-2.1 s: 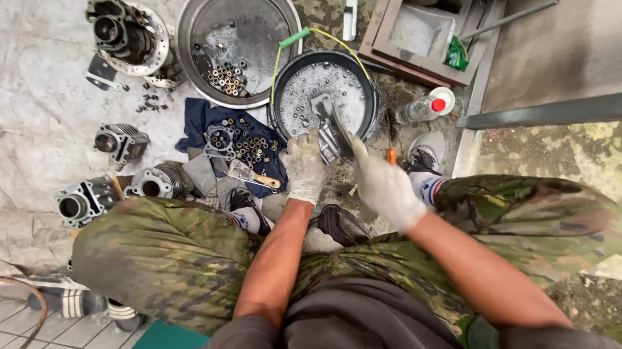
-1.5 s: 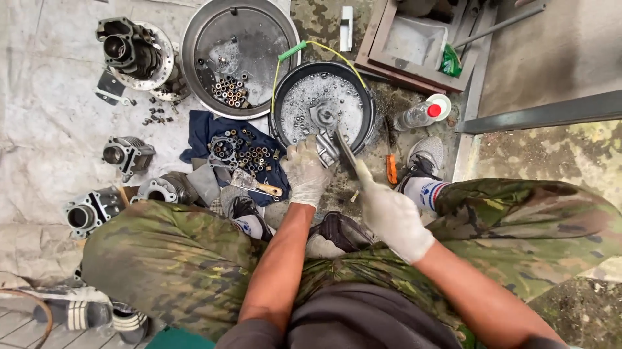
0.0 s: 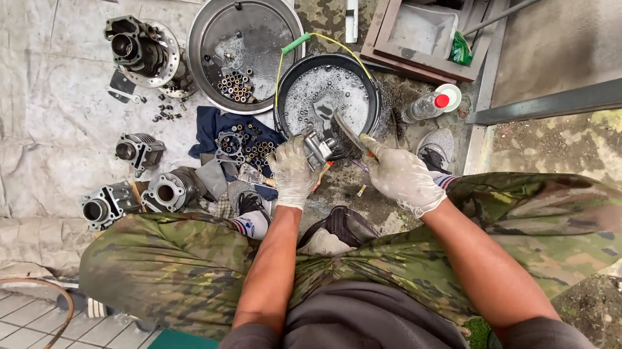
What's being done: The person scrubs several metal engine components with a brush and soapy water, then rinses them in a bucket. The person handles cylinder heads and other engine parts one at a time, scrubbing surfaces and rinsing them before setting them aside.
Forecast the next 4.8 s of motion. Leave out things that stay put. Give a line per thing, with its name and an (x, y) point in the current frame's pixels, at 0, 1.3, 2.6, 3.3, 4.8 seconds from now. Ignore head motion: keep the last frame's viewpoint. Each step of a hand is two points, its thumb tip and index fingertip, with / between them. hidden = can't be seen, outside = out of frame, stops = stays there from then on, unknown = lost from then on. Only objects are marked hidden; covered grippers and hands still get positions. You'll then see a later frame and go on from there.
silver metal engine cylinder: (316, 148) (314, 131) (314, 130) (314, 130) (311, 134)
wire brush: (360, 142) (344, 157) (335, 152) (335, 145) (329, 144)
left hand: (317, 164)/(300, 137) (313, 149)/(302, 122) (313, 152)/(299, 124) (315, 149)/(296, 121) (306, 152)/(293, 127)
right hand: (368, 166)/(365, 145) (347, 179)/(343, 151) (363, 183)/(339, 161) (355, 173)/(343, 147) (340, 163)/(337, 141)

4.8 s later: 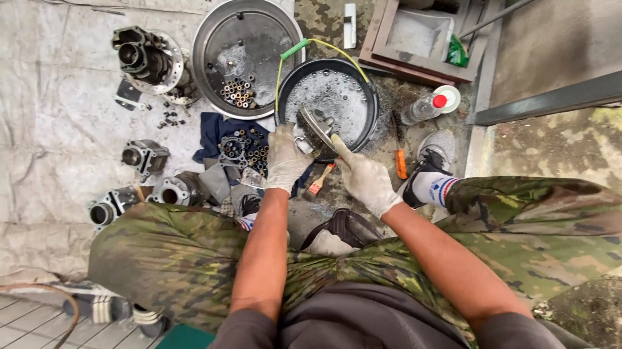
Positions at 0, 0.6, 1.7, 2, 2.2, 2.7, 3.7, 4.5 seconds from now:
silver metal engine cylinder: (311, 134) (312, 131) (309, 134) (311, 133) (311, 135) (309, 132) (334, 115) (333, 109)
wire brush: (328, 142) (344, 148) (337, 162) (339, 161) (332, 150) (360, 124) (399, 81) (401, 79)
left hand: (307, 152)/(293, 128) (309, 146)/(296, 126) (308, 153)/(293, 127) (308, 153)/(294, 128) (306, 152)/(293, 128) (312, 150)/(294, 126) (334, 133)/(322, 117) (332, 134)/(317, 109)
right hand: (339, 161)/(336, 138) (355, 175)/(349, 147) (365, 185)/(343, 163) (365, 188)/(346, 166) (352, 177)/(342, 161) (366, 140)/(364, 119) (421, 110)/(414, 83) (434, 121)/(416, 76)

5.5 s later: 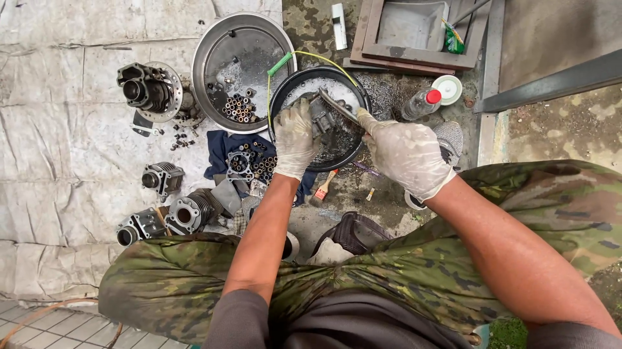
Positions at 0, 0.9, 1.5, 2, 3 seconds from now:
silver metal engine cylinder: (323, 118) (301, 146) (306, 150) (307, 151) (314, 154)
wire brush: (352, 116) (325, 138) (316, 151) (322, 159) (327, 145)
left hand: (317, 139)/(303, 102) (305, 158)/(285, 141) (303, 154)/(292, 143) (307, 166)/(292, 144) (330, 163)/(290, 142)
right hand: (368, 139)/(369, 123) (343, 154)/(339, 139) (337, 175)/(330, 154) (342, 181)/(326, 155) (357, 171)/(333, 139)

